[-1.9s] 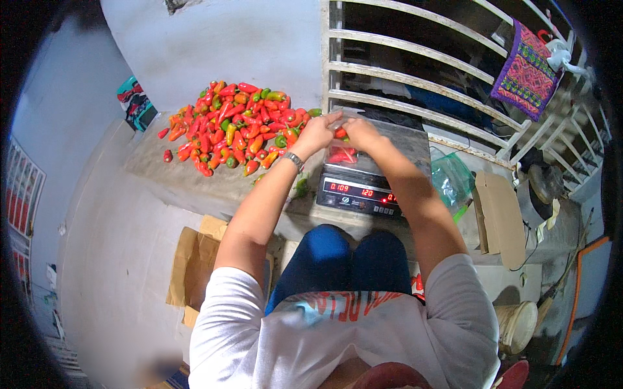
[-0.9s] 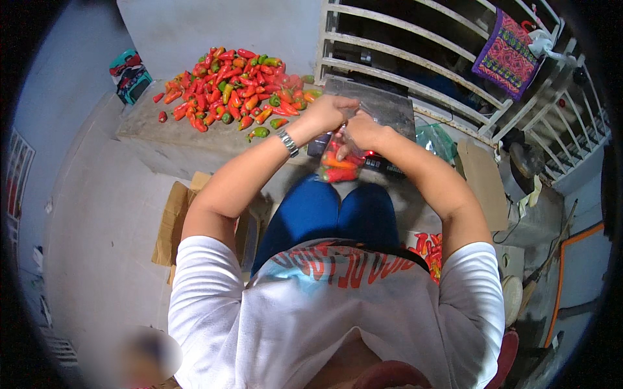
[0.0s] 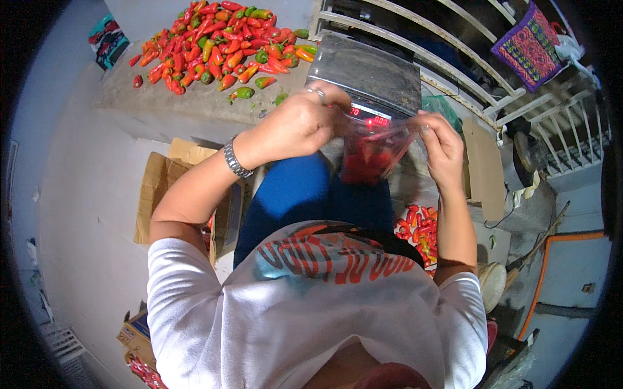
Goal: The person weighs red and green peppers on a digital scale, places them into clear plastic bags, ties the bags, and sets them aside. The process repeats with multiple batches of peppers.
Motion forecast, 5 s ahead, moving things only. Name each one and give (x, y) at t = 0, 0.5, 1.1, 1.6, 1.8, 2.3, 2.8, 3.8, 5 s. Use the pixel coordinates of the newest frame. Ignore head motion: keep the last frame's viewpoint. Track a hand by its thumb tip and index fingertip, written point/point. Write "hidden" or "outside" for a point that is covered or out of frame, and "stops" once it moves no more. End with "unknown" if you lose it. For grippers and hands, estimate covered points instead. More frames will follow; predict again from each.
clear plastic bag of peppers: (370, 154) (337, 203) (340, 203) (346, 197) (337, 200) (352, 198) (343, 198) (326, 199) (332, 138)
left hand: (342, 132)/(341, 127) (348, 188)/(341, 170) (326, 230)/(370, 188) (337, 201)/(352, 196) (332, 187)/(344, 187) (341, 189)/(347, 187) (328, 189)/(346, 180) (345, 216)/(366, 193) (316, 106)/(315, 125)
right hand: (421, 128)/(413, 125) (391, 195)/(391, 153) (368, 160)/(374, 159) (349, 162)/(355, 158) (351, 163)/(358, 161) (365, 163)/(368, 159) (349, 150)/(353, 144) (308, 117)/(325, 111) (369, 115)/(332, 116)

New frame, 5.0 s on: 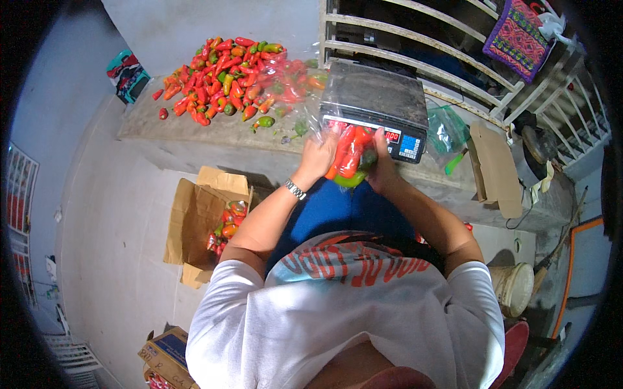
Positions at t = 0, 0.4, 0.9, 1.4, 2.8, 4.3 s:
clear plastic bag of peppers: (349, 154) (346, 155) (350, 156) (350, 172) (348, 165) (329, 207)
left hand: (333, 126)/(334, 143) (329, 134)/(330, 137) (336, 139)/(333, 140) (342, 151)/(349, 148) (330, 149)/(338, 160) (350, 177)/(350, 183)
right hand: (380, 130)/(347, 134) (355, 175)/(351, 174) (367, 159)/(347, 148) (360, 191)/(352, 149) (376, 189)/(354, 157) (344, 193)/(338, 150)

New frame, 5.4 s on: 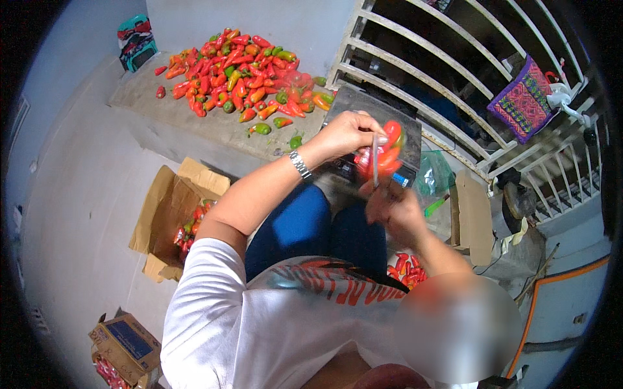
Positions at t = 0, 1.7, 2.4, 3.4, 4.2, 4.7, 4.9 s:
clear plastic bag of peppers: (382, 153) (381, 119) (393, 149) (339, 221) (341, 225) stops
left hand: (380, 142)/(380, 143) (359, 127)/(367, 126) (358, 151)/(362, 148) (340, 201)/(338, 202) (339, 203)/(336, 202) stops
right hand: (374, 190)/(363, 192) (369, 160)/(357, 165) (364, 152)/(358, 152) (341, 207)/(344, 204) stops

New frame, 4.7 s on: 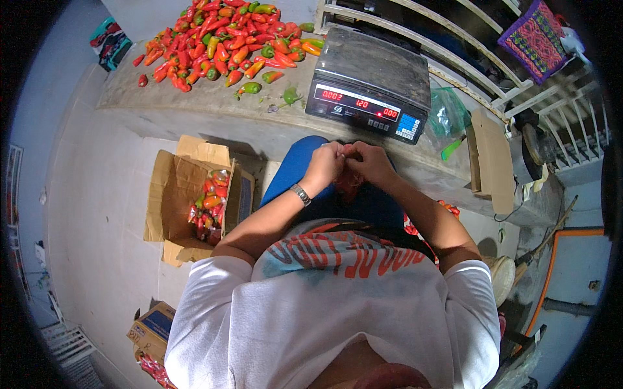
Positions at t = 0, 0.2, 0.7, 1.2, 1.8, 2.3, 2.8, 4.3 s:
clear plastic bag of peppers: (348, 179) (347, 180) (347, 179) (343, 181) (344, 183) (345, 183) (352, 183) (361, 179)
left hand: (342, 153)/(341, 154) (340, 154)/(340, 154) (340, 154)/(340, 157) (337, 157)/(338, 158) (336, 159)/(335, 158) (337, 156)/(339, 156) (348, 152)/(351, 155) (356, 156)/(358, 154)
right hand: (347, 159)/(348, 153) (346, 158)/(346, 153) (347, 160)/(347, 154) (339, 160)/(343, 157) (339, 158)/(344, 158) (343, 157)/(347, 156) (355, 158)/(358, 157) (361, 144)/(362, 146)

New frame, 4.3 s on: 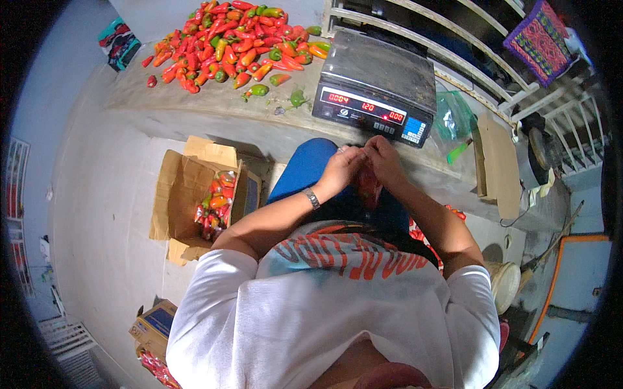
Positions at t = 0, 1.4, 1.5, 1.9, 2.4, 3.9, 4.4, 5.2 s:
clear plastic bag of peppers: (366, 182) (228, 180) (228, 180) hidden hidden hidden hidden hidden
handful of three red peppers: hidden (248, 48) (248, 48) (248, 48) (255, 48) (356, 69) (376, 80) (372, 69)
left hand: (362, 159)/(363, 157) (231, 93)/(218, 83) (241, 73)/(228, 62) (261, 52)/(255, 37) (261, 57)/(266, 48) (352, 47)/(371, 57) (372, 57)/(382, 64) (348, 38)/(353, 41)
right hand: (367, 147)/(368, 149) (431, 153)/(437, 147) (431, 154)/(437, 147) (433, 158)/(440, 152) (431, 160)/(437, 152) (420, 142)/(429, 141) (385, 92)/(394, 75) (374, 92)/(378, 69)

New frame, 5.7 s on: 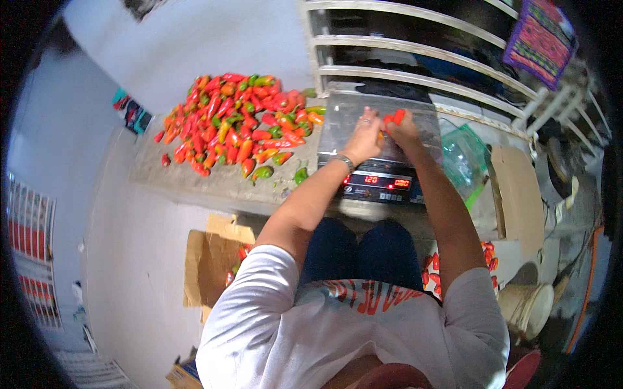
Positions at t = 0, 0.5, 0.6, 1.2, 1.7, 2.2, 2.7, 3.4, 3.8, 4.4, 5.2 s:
small red pepper: hidden (258, 136) (260, 133) (268, 118) (344, 118) (379, 120) stops
green pepper: (275, 131) (275, 131) (275, 131) (275, 131) (275, 131) (275, 131) (272, 130) (265, 142) (369, 201) (398, 233) (384, 177)
green knife: (476, 193) (476, 193) (476, 193) (476, 193) (476, 193) (476, 193) (476, 193) (480, 189) (488, 200) (419, 241) (478, 191)
left hand: (381, 140)/(378, 121) (302, 137)/(292, 116) (275, 140)/(269, 123) (257, 114)/(268, 113) (344, 111)/(346, 109) (382, 116)/(371, 113) (274, 135)/(268, 125) (255, 135)/(268, 134) (374, 216)/(374, 201) (399, 251)/(408, 233) (387, 185)/(385, 176)
right hand: (389, 121)/(401, 114) (388, 157)/(398, 132) (382, 213)/(380, 186) (372, 243)/(372, 222) (371, 234)/(374, 217) (372, 234)/(374, 218) (374, 234)/(375, 217) (466, 195)/(478, 195) (477, 204)/(483, 208) (415, 245)/(421, 243) (471, 201)/(481, 196)

